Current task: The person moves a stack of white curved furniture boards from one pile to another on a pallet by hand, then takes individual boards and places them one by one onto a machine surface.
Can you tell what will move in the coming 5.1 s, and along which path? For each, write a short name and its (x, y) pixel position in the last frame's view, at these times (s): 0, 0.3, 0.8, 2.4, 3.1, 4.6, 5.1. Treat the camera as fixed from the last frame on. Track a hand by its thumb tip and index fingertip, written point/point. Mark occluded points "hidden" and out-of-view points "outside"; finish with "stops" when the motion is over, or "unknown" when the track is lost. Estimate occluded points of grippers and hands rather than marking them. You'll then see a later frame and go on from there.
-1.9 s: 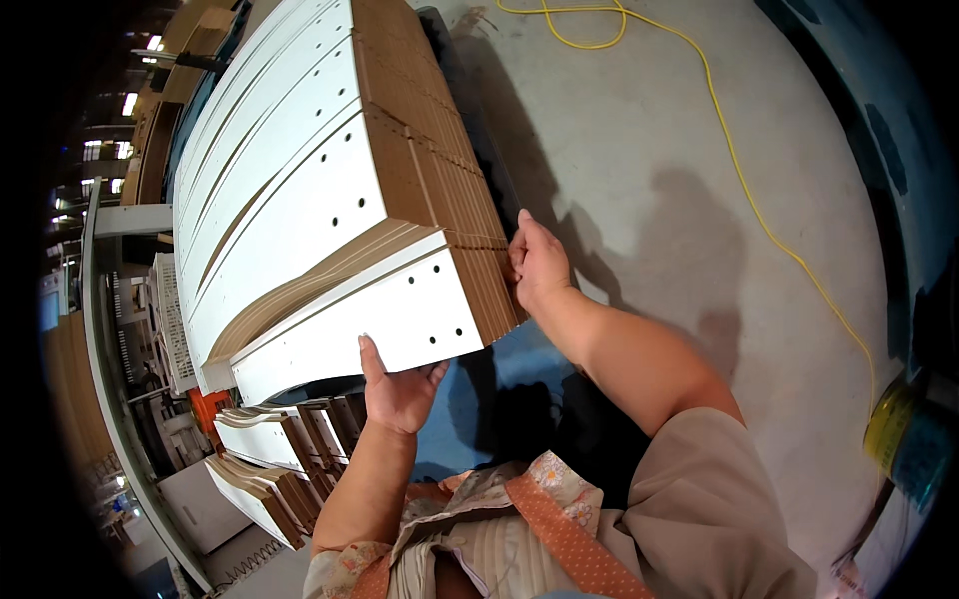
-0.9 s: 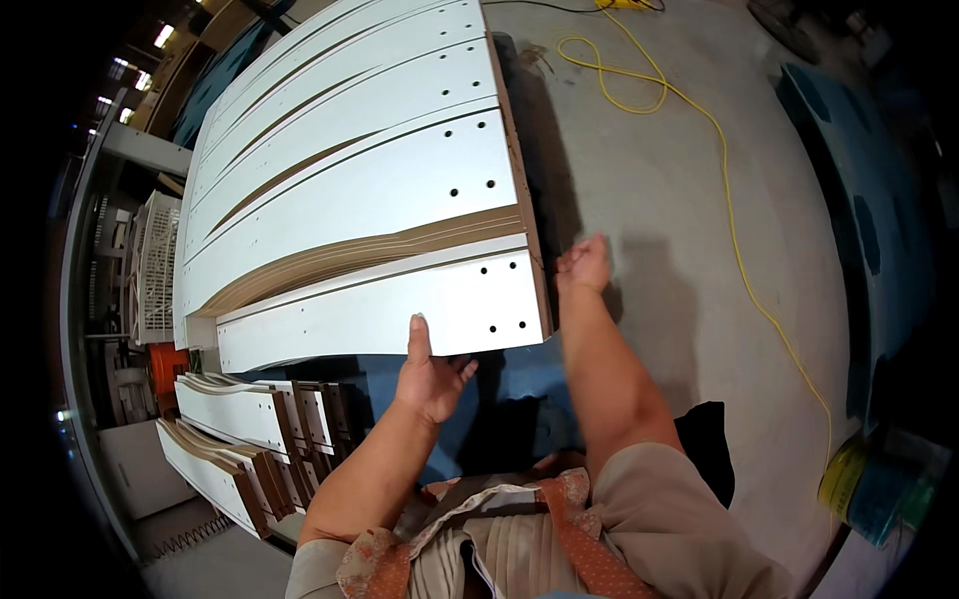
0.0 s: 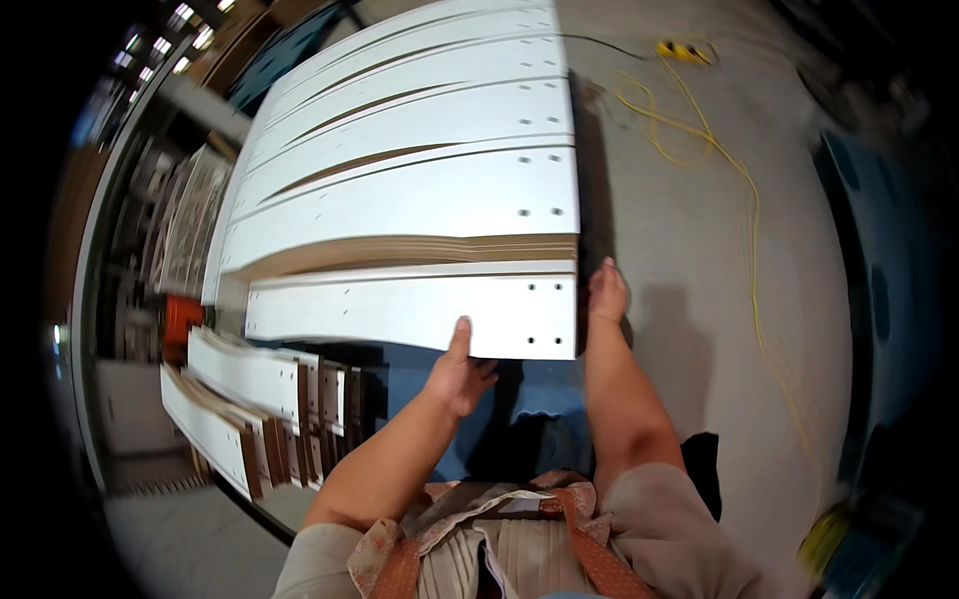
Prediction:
bundle of white curved boards: (205, 431) (205, 431) (205, 431) (210, 440) (231, 448) (240, 455) (272, 454)
left hand: (464, 316)/(479, 329) (446, 350)/(463, 346) (415, 444)/(429, 426) (251, 472)/(251, 457) (278, 498)/(286, 477) (286, 528)/(309, 510) (318, 595)/(328, 557)
right hand: (611, 256)/(601, 275) (642, 210)/(635, 224) (403, 369)/(410, 345) (254, 452)/(259, 420) (288, 471)/(314, 445) (288, 524)/(285, 477) (275, 532)/(309, 517)

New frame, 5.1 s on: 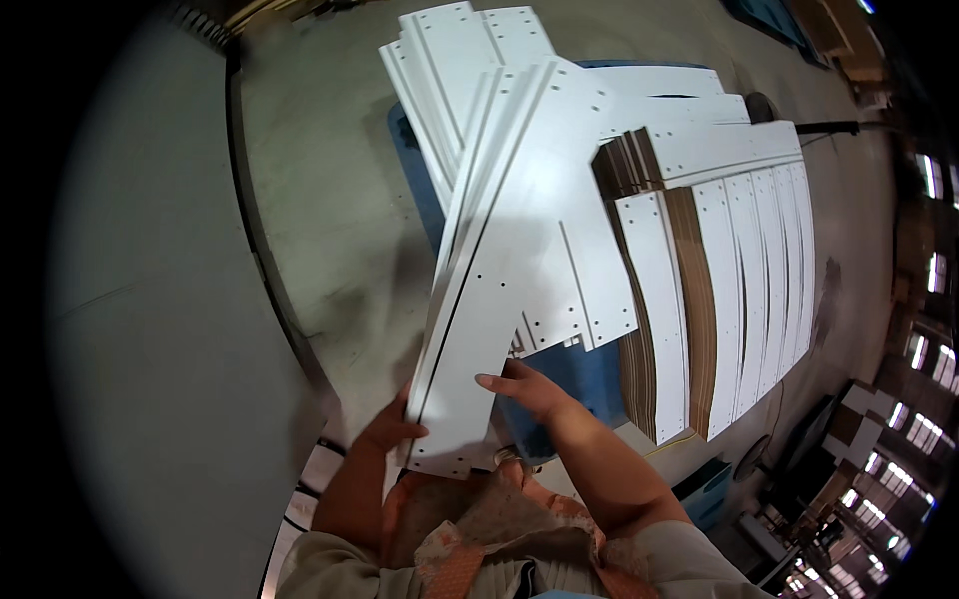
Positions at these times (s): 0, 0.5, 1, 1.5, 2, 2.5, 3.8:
bundle of white curved boards: (494, 262) (463, 296) (541, 367) (592, 444) (623, 372) (641, 328) (641, 328)
left hand: (427, 436)/(424, 379) (341, 485)/(344, 420) (347, 515)/(344, 432) (537, 430)/(565, 383) (666, 296)/(654, 271) (632, 355)/(617, 337) (635, 212)/(617, 218)
right hand: (482, 379)/(485, 361) (472, 317)/(453, 307) (562, 429)/(535, 390) (625, 484)/(624, 449) (652, 419)/(656, 396) (645, 422)/(635, 412) (641, 490)/(631, 480)

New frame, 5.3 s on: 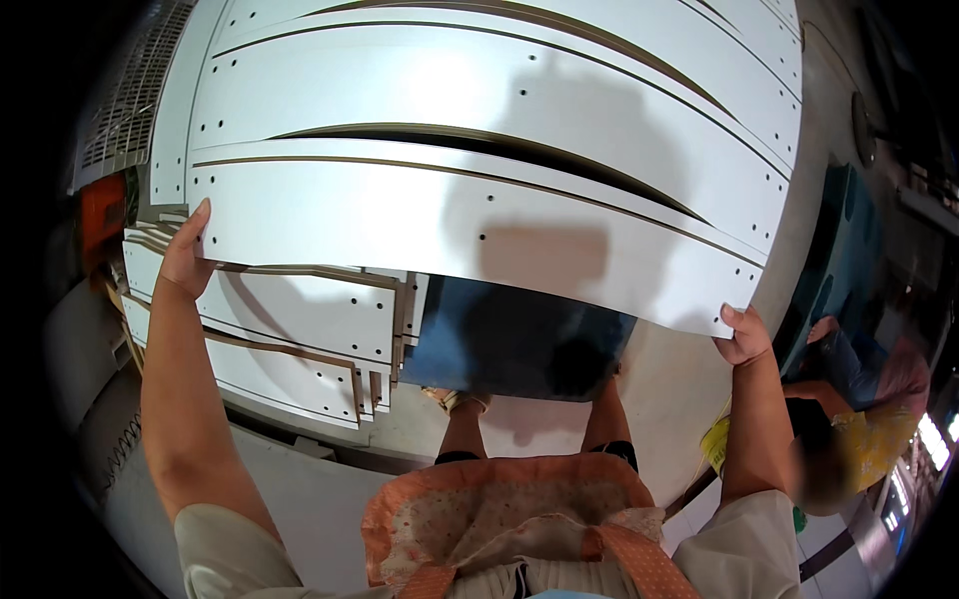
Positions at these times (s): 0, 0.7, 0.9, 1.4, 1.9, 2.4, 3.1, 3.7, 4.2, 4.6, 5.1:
bundle of white curved boards: (487, 217) (493, 215) (483, 215) (517, 224) (552, 237) (500, 215) (494, 203) stops
left hand: (201, 203)/(224, 200) (212, 195)/(228, 210) (214, 189)/(224, 209) (224, 202)/(189, 217) (581, 264)/(595, 247) (573, 254)/(604, 238) (545, 291)/(560, 290) (401, 475)/(396, 461) (362, 532)/(370, 528) (340, 501)/(338, 493) (226, 502)/(228, 492)
right hand: (726, 310)/(713, 276) (727, 305)/(711, 276) (720, 297)/(709, 279) (710, 291)/(700, 278) (590, 456)/(585, 437) (603, 470)/(597, 451) (592, 463)/(586, 445) (683, 485)/(684, 484) (622, 503)/(617, 481) (629, 498)/(630, 477) (368, 541)/(376, 519)

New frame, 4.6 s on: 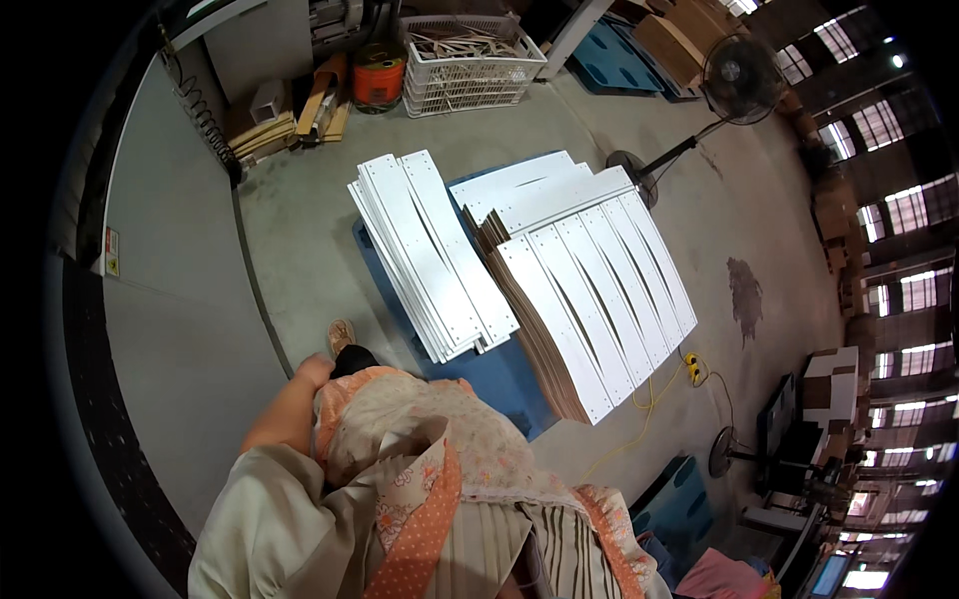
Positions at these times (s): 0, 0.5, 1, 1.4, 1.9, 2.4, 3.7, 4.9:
thin wood strip: hidden hidden hidden hidden hidden hidden outside (461, 2)
left hand: (339, 371)/(335, 368) (264, 265)/(263, 265) (255, 244)/(257, 245) (229, 200)/(234, 200) (266, 34)/(272, 32) outside outside/(209, 5) outside
right hand: (530, 477)/(530, 473) (472, 366)/(470, 367) (468, 271)/(469, 269) (369, 199)/(373, 202) (368, 78)/(367, 79) outside outside (434, 4)/(432, 5)

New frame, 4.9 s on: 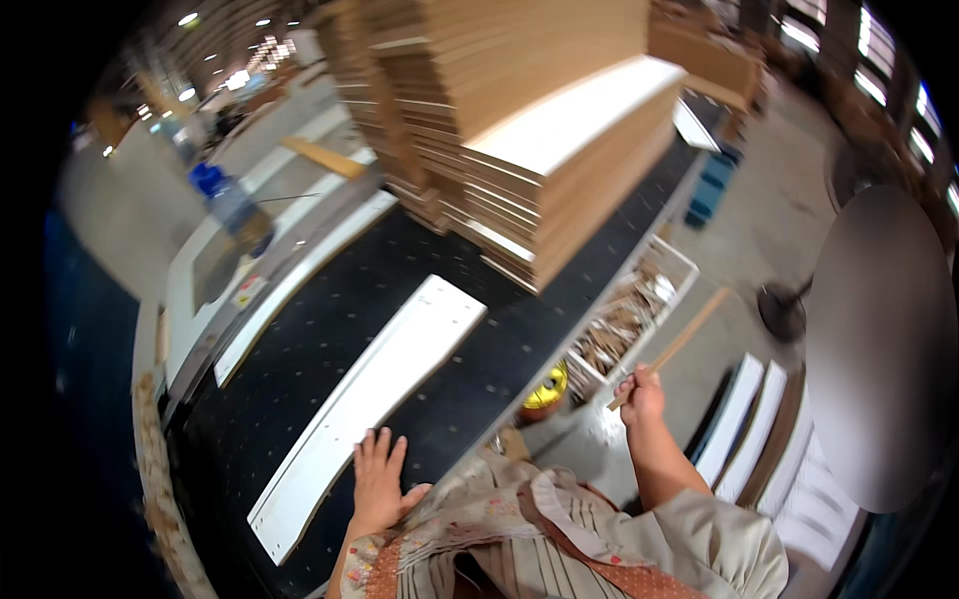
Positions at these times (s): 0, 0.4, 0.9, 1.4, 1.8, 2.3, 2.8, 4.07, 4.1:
thin wood strip: (670, 349) (637, 340) hidden hidden hidden hidden hidden hidden hidden
white curved drilled board: (292, 280) (292, 280) (292, 280) (292, 280) (302, 290) (265, 327) (276, 326) (310, 391) (308, 393)
left hand: (427, 486)/(400, 442) (416, 486)/(397, 447) (409, 474)/(389, 440) (288, 374)/(266, 361) (259, 365)/(239, 365) (271, 404)/(250, 400) (248, 364)/(234, 369) (306, 417)/(276, 402) (309, 419)/(276, 402)
right hand: (637, 371)/(634, 373) (612, 366)/(613, 367) (608, 350)/(613, 343) (517, 369)/(525, 341) (533, 368)/(538, 338) (531, 368)/(532, 341) (526, 375)/(525, 351) (553, 201)/(530, 164) (553, 198)/(529, 166)

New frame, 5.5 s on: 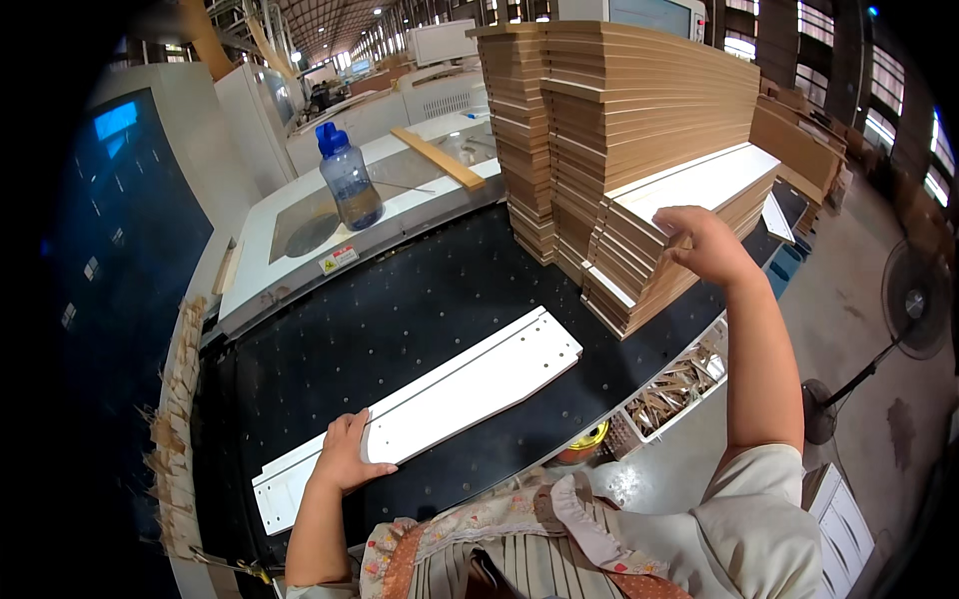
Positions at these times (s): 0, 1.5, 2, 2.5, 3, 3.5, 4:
white curved drilled board: (427, 410) (399, 432) stops
white curved undrilled board: (697, 183) (641, 262) (490, 339) (386, 448) (340, 404) (339, 326) (342, 319)
left hand: (391, 474)/(363, 414) (467, 332)/(514, 324) (282, 432)/(308, 397) (265, 550)/(271, 516) (236, 491)/(244, 475) (307, 364)/(292, 342) (371, 326)/(355, 317)
right hand: (674, 251)/(661, 218) (587, 348)/(564, 328) (659, 360)/(639, 338) (506, 381)/(496, 357) (472, 358)/(466, 343) (597, 384)/(606, 365) (604, 395)/(612, 374)

